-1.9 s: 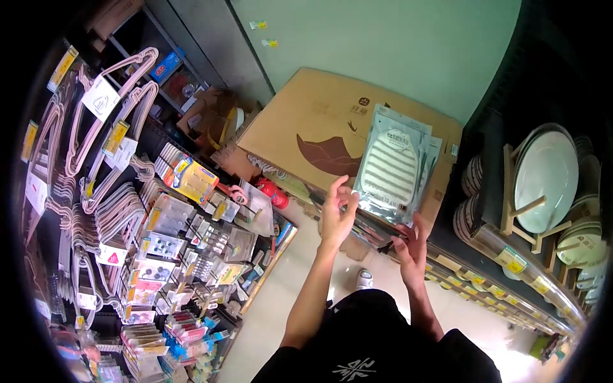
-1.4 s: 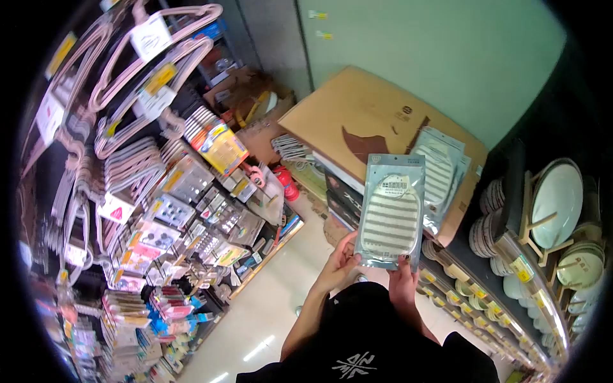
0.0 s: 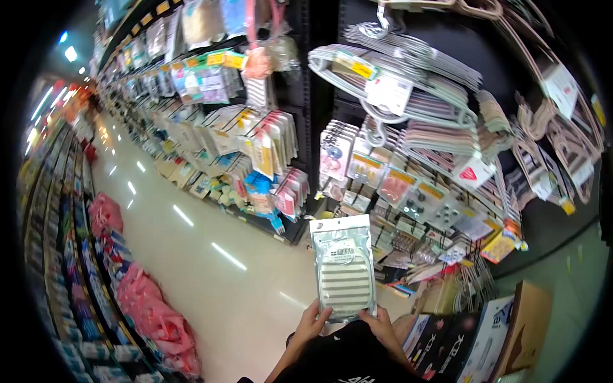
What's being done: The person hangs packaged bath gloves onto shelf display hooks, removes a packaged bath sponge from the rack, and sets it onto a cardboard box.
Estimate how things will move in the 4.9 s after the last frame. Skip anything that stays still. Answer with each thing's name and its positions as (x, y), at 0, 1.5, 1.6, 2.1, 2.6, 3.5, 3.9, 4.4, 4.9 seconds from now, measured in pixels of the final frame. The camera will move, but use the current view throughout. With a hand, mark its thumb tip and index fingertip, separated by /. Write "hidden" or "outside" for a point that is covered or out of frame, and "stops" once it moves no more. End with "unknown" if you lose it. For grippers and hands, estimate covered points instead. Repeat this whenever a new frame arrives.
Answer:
packaged striped bath glove: (344, 269) (290, 281) (278, 286) (238, 305) (233, 279) (249, 220) (235, 206) (204, 198) (210, 202)
left hand: (329, 308)/(330, 301) (301, 328)/(297, 324) (290, 332)/(286, 326) (249, 345)/(246, 338) (236, 319)/(234, 314) (234, 249)/(244, 254) (221, 236)/(230, 240) (191, 227)/(200, 227) (193, 228)/(198, 227)
right hand: (360, 312)/(359, 305) (326, 316)/(319, 304) (315, 320)/(308, 308) (266, 340)/(261, 325) (252, 309)/(252, 303) (269, 227)/(265, 222) (250, 214)/(250, 210) (209, 208)/(210, 207) (199, 224)/(205, 217)

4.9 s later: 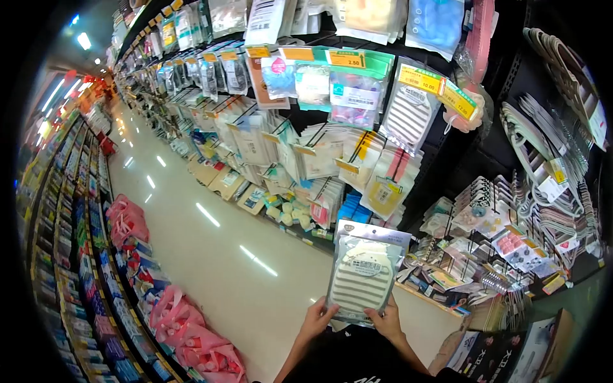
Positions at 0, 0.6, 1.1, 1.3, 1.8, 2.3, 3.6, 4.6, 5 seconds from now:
packaged striped bath glove: (365, 274) (373, 239) (397, 194) (393, 181) (392, 160) (392, 157) (387, 175) (396, 154) (397, 156)
left hand: (337, 306)/(337, 301) (361, 263)/(353, 244) (390, 235)/(372, 211) (394, 224)/(372, 203) (393, 192)/(367, 173) (382, 176)/(361, 155) (373, 181)/(363, 157) (379, 171)/(365, 144) (380, 170)/(366, 144)
right hand: (365, 310)/(368, 299) (386, 259)/(387, 257) (412, 223)/(411, 220) (415, 211)/(410, 209) (410, 184)/(406, 182) (402, 175)/(400, 173) (401, 168)/(400, 170) (405, 162)/(402, 163) (405, 163)/(402, 165)

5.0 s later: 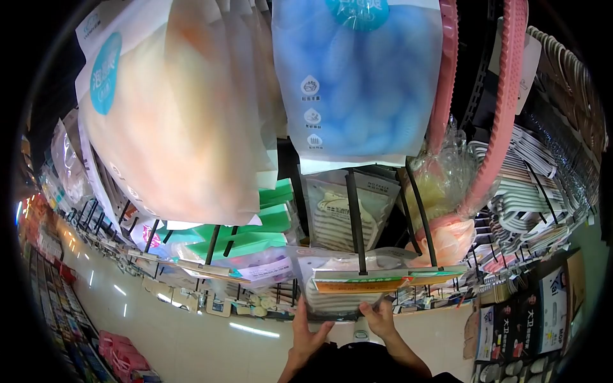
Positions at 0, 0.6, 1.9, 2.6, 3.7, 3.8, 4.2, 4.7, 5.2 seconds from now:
packaged striped bath glove: (346, 293) (349, 289) (358, 290) (357, 274) (349, 248) (349, 243) (351, 229) (362, 222) (362, 222)
left hand: (332, 321)/(302, 293) (334, 324)/(302, 295) (334, 319)/(306, 294) (331, 314)/(306, 291) (330, 299)/(315, 284) (330, 295)/(318, 281) (333, 285)/(327, 277) (347, 310)/(328, 289) (351, 350)/(354, 343)
right hand: (360, 305)/(356, 298) (361, 306)/(356, 298) (364, 314)/(360, 306) (362, 305)/(359, 296) (356, 289)/(354, 283) (357, 283)/(356, 278) (355, 273)/(354, 268) (369, 288)/(371, 275) (375, 346)/(375, 335)

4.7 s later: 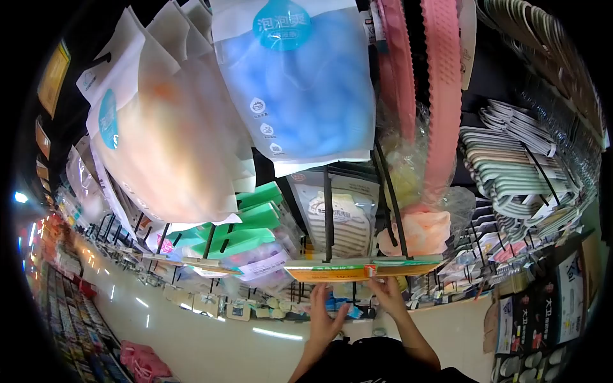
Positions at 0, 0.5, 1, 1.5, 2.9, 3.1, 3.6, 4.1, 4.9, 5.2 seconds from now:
left hand: (347, 304)/(328, 284) (360, 346)/(362, 339) (357, 360)/(364, 357) (363, 365)/(365, 356) outside outside outside outside outside outside
right hand: (369, 282)/(371, 270) (383, 341)/(383, 331) (377, 358)/(372, 352) (370, 369)/(374, 356) outside outside outside outside outside outside

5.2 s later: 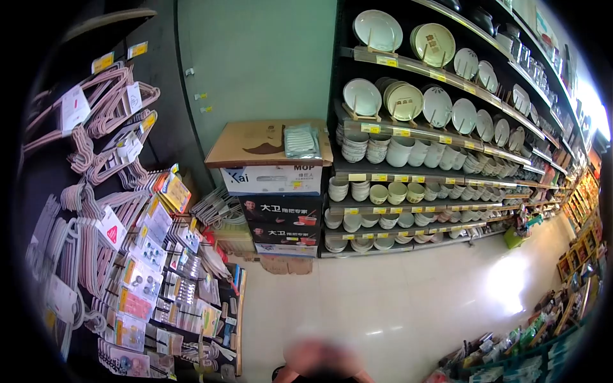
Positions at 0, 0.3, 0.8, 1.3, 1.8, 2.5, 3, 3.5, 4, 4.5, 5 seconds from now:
left hand: (329, 349)/(322, 342) (355, 336)/(346, 331) (405, 312)/(398, 306) (381, 289)/(376, 286) (335, 270)/(333, 261) (296, 254)/(294, 248) (313, 234)/(310, 226) (334, 222)/(332, 219) (331, 216)/(326, 211) (297, 150)/(291, 144) (299, 144)/(289, 135)
right hand: (323, 358)/(325, 352) (342, 346)/(342, 340) (365, 332)/(361, 328) (356, 317)/(351, 313) (326, 290)/(321, 285) (311, 264)/(308, 267) (319, 243)/(318, 249) (341, 233)/(339, 235) (344, 227)/(340, 229) (321, 150)/(323, 146) (305, 143)/(314, 135)

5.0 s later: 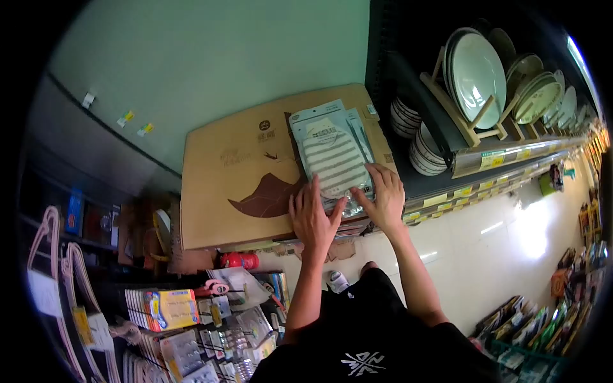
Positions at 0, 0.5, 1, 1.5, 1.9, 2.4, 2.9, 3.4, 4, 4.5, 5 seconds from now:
packaged striped bath glove: (332, 157) (328, 154) (335, 151) (342, 152) (341, 162) (335, 166) (345, 206) (347, 284) outside outside outside
left hand: (345, 197)/(317, 176) (344, 203)/(321, 183) (342, 210)/(318, 190) (346, 212)/(310, 183) (326, 205)/(305, 185) (322, 208)/(302, 186) (358, 249)/(320, 236) (390, 327)/(343, 327) outside outside outside
right hand: (357, 190)/(372, 165) (354, 192)/(374, 167) (371, 193)/(377, 182) (374, 191)/(380, 183) (374, 193)/(381, 173) (374, 195)/(378, 180) (395, 200)/(393, 184) (405, 275)/(395, 255) outside outside outside

